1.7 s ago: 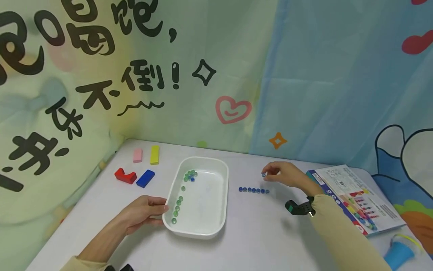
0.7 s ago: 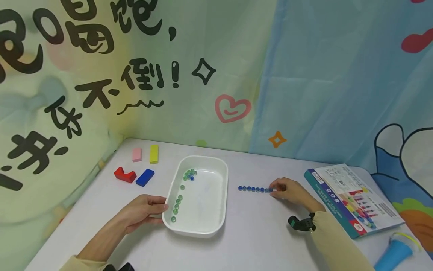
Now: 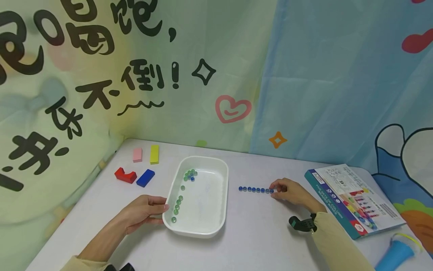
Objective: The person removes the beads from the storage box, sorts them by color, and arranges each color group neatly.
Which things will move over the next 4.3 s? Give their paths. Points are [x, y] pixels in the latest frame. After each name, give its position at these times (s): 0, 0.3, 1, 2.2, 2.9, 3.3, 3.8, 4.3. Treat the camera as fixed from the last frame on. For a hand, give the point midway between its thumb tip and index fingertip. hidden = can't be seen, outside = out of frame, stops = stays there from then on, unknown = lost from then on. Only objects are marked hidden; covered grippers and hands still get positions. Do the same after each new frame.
dark blue glass bead: [193, 178] [193, 178] [193, 178] [210, 165] [278, 189] stops
right hand: [274, 191] [274, 182] [204, 172] [216, 167] [280, 188] [279, 192] [280, 192] [272, 177]

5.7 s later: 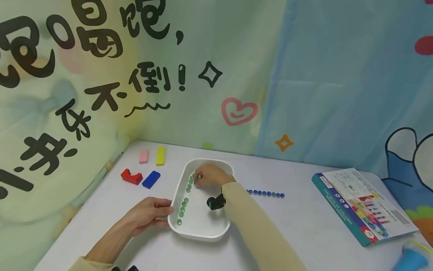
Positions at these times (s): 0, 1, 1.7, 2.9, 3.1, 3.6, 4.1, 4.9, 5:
light blue glass bead: [198, 178] [288, 187] [287, 196] stops
pale blue glass bead: hidden [195, 179] [195, 179] [195, 179] [195, 179] [195, 179] [206, 169] [294, 193] [294, 197]
right hand: [202, 182] [289, 187] [290, 195] [208, 171] [203, 176] [202, 180] [213, 171] [296, 193] [296, 196]

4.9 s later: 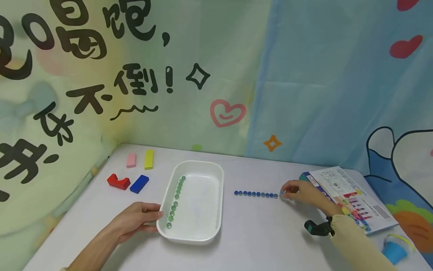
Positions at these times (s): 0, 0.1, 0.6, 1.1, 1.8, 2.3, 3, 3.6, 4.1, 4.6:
green glass bead: [176, 203] [176, 203] [176, 203] [176, 203] [176, 203] [176, 203] [174, 204] [184, 190] [230, 186] [236, 209]
right hand: [285, 192] [285, 195] [284, 196] [283, 196] [283, 191] [215, 172] [183, 203] [191, 189] [233, 187] [242, 207]

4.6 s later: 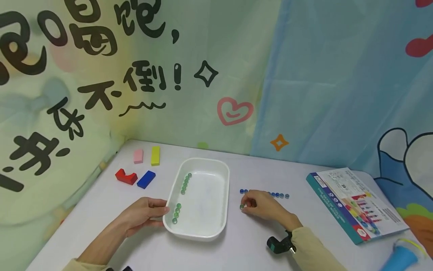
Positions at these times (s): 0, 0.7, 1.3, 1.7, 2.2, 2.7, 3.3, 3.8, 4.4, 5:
green glass bead: [179, 205] [179, 205] [179, 205] [178, 206] [198, 183] [249, 199] [248, 208] stops
right hand: [248, 206] [244, 195] [188, 198] [187, 205] [206, 185] [254, 199] [253, 207] [253, 208] [249, 200] [189, 205]

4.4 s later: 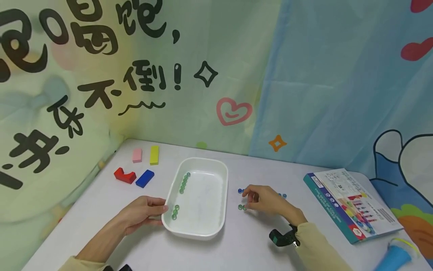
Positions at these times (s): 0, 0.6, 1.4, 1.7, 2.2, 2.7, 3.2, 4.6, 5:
green glass bead: [177, 207] [177, 207] [179, 205] [188, 194] [238, 188] [252, 207] stops
right hand: [247, 200] [187, 204] [188, 203] [195, 193] [242, 189] [257, 205] [255, 207] [185, 206] [184, 211]

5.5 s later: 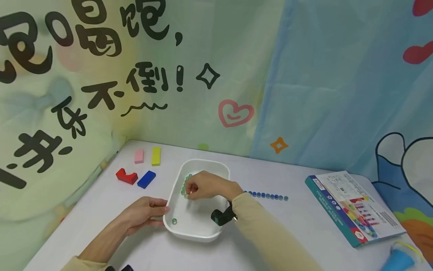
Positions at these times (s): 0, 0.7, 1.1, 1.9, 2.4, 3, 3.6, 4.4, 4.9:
green glass bead: [186, 196] [256, 201] [257, 210] stops
green glass bead: [175, 221] [175, 221] [175, 221] [175, 221] [175, 221] [175, 221] [174, 221] [236, 191] [263, 210]
right hand: [197, 195] [262, 200] [264, 209] [261, 202] [202, 192] [185, 215] [182, 216] [242, 191] [268, 208]

